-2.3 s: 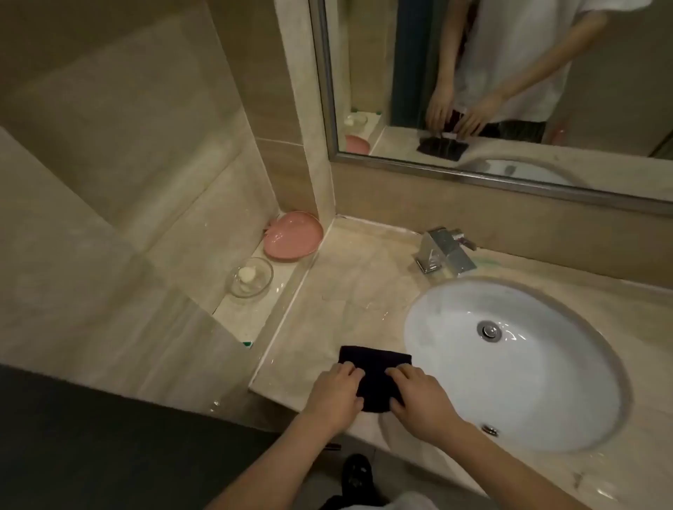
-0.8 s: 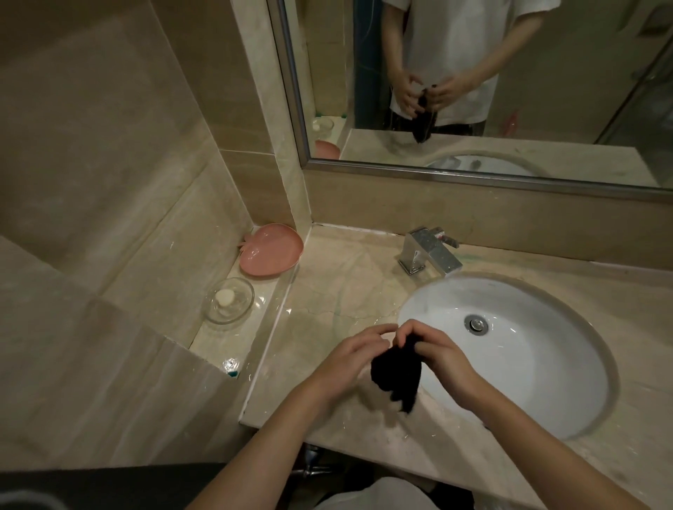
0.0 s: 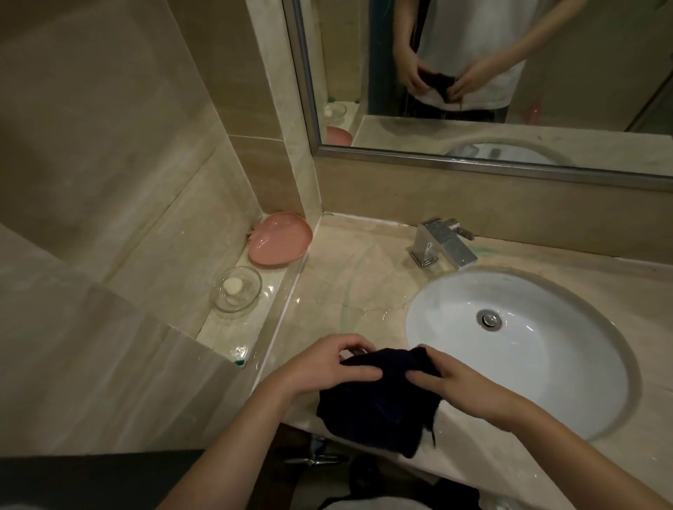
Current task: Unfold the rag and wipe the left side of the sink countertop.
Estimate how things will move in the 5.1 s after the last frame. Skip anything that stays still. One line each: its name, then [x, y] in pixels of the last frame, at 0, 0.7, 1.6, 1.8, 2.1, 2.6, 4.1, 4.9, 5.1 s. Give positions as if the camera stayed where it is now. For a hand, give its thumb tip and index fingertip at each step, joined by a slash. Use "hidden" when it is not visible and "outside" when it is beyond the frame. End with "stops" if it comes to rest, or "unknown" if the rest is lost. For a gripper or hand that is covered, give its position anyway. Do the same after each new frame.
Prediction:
dark navy rag: [381, 401] [376, 365] [382, 329] [368, 336] [332, 314] [396, 296] [333, 243] [339, 297] [343, 295]
left hand: [382, 367]/[382, 356] [331, 347]/[331, 330] [316, 338]/[317, 326] [310, 327]/[308, 313] [306, 325]/[298, 311] [307, 329]/[299, 313] [313, 319]/[310, 305] [312, 318]/[300, 304] [309, 316]/[303, 304]
right hand: [406, 375]/[407, 376] [361, 388]/[345, 364] [357, 342]/[358, 319] [349, 348]/[342, 327] [310, 312]/[307, 295] [386, 282]/[394, 269] [310, 249]/[317, 229] [320, 301]/[319, 282] [326, 297]/[328, 280]

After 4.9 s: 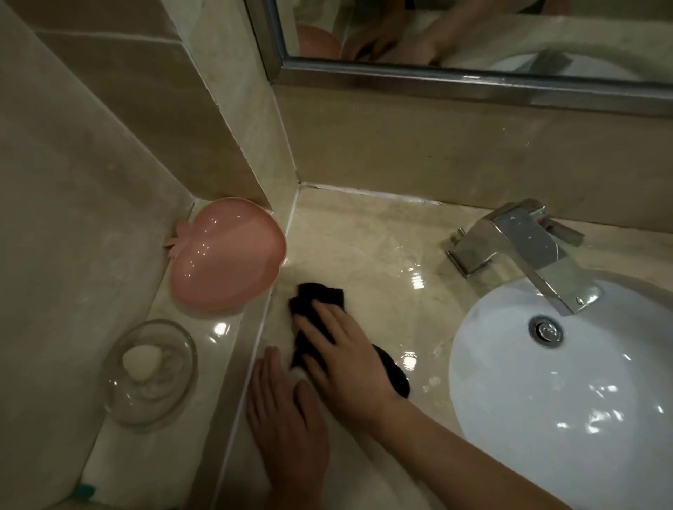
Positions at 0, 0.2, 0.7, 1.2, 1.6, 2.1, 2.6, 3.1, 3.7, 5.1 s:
dark navy rag: [339, 341] [345, 334] [402, 373] [280, 473] [442, 416] [264, 507] [454, 485] outside [577, 477] outside
left hand: [298, 382]/[276, 355] [293, 382]/[280, 354] [292, 385]/[292, 358] [251, 498]/[243, 452] [291, 502]/[290, 460] outside/[248, 493] outside/[322, 502] outside/[405, 497] outside/[415, 504] outside
right hand: [308, 351]/[304, 316] [318, 340]/[318, 308] [375, 365]/[378, 340] [250, 500]/[249, 451] [437, 427]/[439, 391] outside/[257, 479] [457, 500]/[449, 453] outside [574, 485]/[564, 451] outside

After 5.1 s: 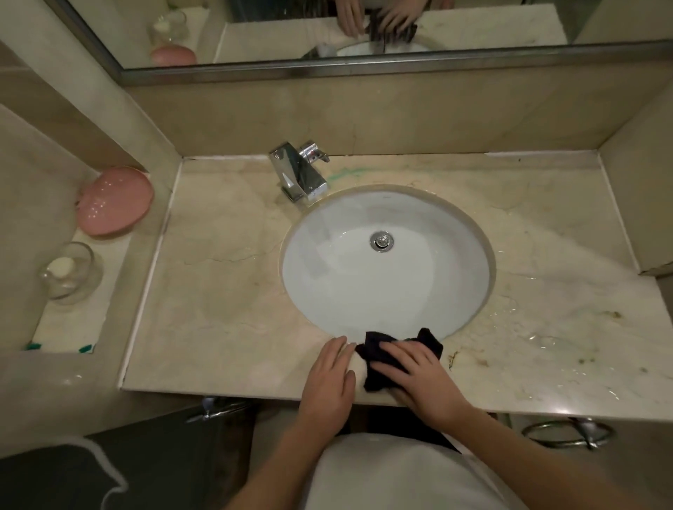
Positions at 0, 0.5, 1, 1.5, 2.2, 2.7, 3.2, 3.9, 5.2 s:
dark navy rag: [397, 358] [465, 311] [441, 335] [458, 339] [656, 337] [445, 295] [620, 277] [492, 268] [579, 190]
left hand: [347, 368]/[352, 341] [354, 360]/[355, 343] [382, 373]/[388, 344] [383, 370]/[389, 346] [456, 342]/[458, 329] [442, 326]/[448, 322] [444, 327]/[457, 326] [455, 319]/[467, 321] [484, 273]/[497, 284]
right hand: [390, 386]/[374, 363] [462, 327]/[468, 295] [428, 356]/[434, 334] [461, 332]/[473, 313] [651, 347]/[672, 334] [446, 298]/[446, 278] [628, 277]/[635, 258] [498, 262]/[496, 244] [589, 179]/[592, 170]

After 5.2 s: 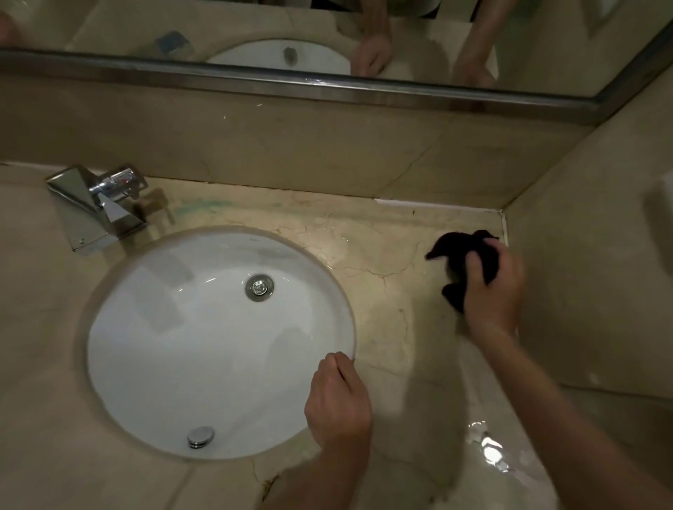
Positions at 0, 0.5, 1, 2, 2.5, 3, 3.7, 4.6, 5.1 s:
dark navy rag: [465, 266] [355, 240] [466, 246] [261, 206] [235, 197] [182, 219] [175, 209] [16, 299] [70, 250]
left hand: [336, 364]/[349, 381] [335, 359]/[346, 382] [332, 365]/[350, 377] [110, 344]/[82, 318] [95, 342]/[77, 317] [92, 344]/[71, 316] [89, 345]/[67, 315] outside outside/[2, 302]
right hand: [475, 256]/[483, 243] [354, 253]/[354, 232] [468, 244]/[477, 229] [262, 217]/[261, 199] [235, 194]/[239, 178] [186, 228]/[178, 212] [174, 226]/[168, 207] [9, 300]/[10, 273] [66, 269]/[65, 244]

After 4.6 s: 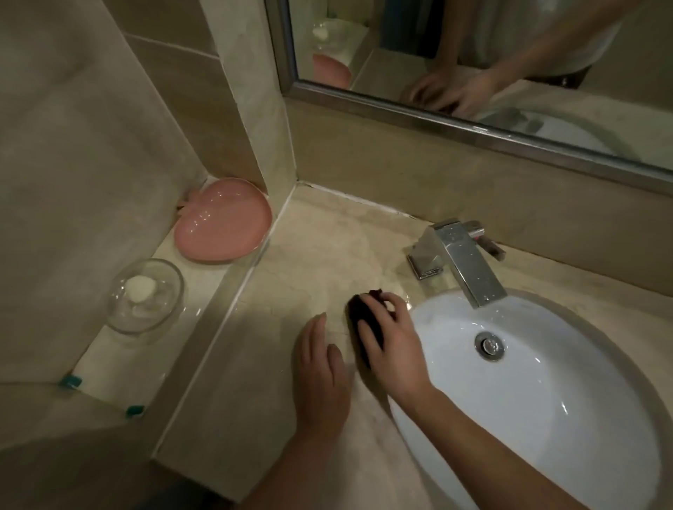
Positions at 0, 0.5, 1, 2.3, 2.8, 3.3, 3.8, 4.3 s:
dark navy rag: [367, 324] [375, 280] [373, 275] [285, 243] [372, 250] [344, 334] [312, 335] [302, 375]
left hand: [327, 348]/[322, 319] [331, 342]/[324, 317] [329, 342]/[325, 317] [330, 340]/[326, 321] [332, 344]/[326, 320] [299, 351]/[296, 325] [231, 393]/[226, 368] [219, 394]/[225, 368]
right hand: [362, 323]/[361, 298] [369, 296]/[371, 272] [369, 277]/[370, 253] [281, 252]/[277, 236] [362, 263]/[365, 242] [340, 328]/[345, 303] [302, 359]/[301, 332] [294, 391]/[294, 362]

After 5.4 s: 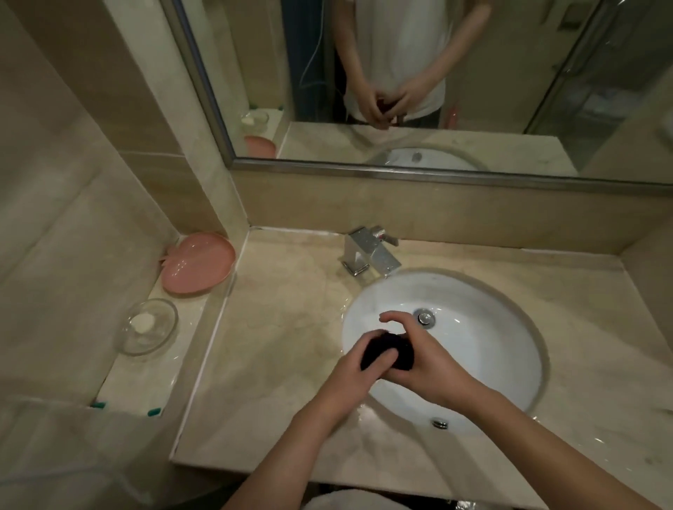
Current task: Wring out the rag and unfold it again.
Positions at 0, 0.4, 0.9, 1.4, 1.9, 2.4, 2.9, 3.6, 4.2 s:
dark navy rag: [388, 352] [459, 339] [478, 335] [486, 361] [473, 354] [466, 337] [477, 348] [473, 318] [474, 333]
left hand: [397, 353]/[396, 338] [467, 325]/[470, 327] [506, 354]/[504, 347] [522, 376]/[526, 375] [503, 375]/[496, 366] [497, 359]/[491, 354] [509, 368]/[496, 352] [503, 340]/[499, 334] [499, 357]/[490, 349]
right hand: [380, 370]/[381, 323] [469, 339]/[473, 314] [510, 371]/[495, 363] [493, 371]/[468, 342] [507, 363]/[487, 344] [488, 337]/[456, 312] [485, 335]/[482, 327] [480, 321]/[467, 293] [495, 337]/[491, 321]

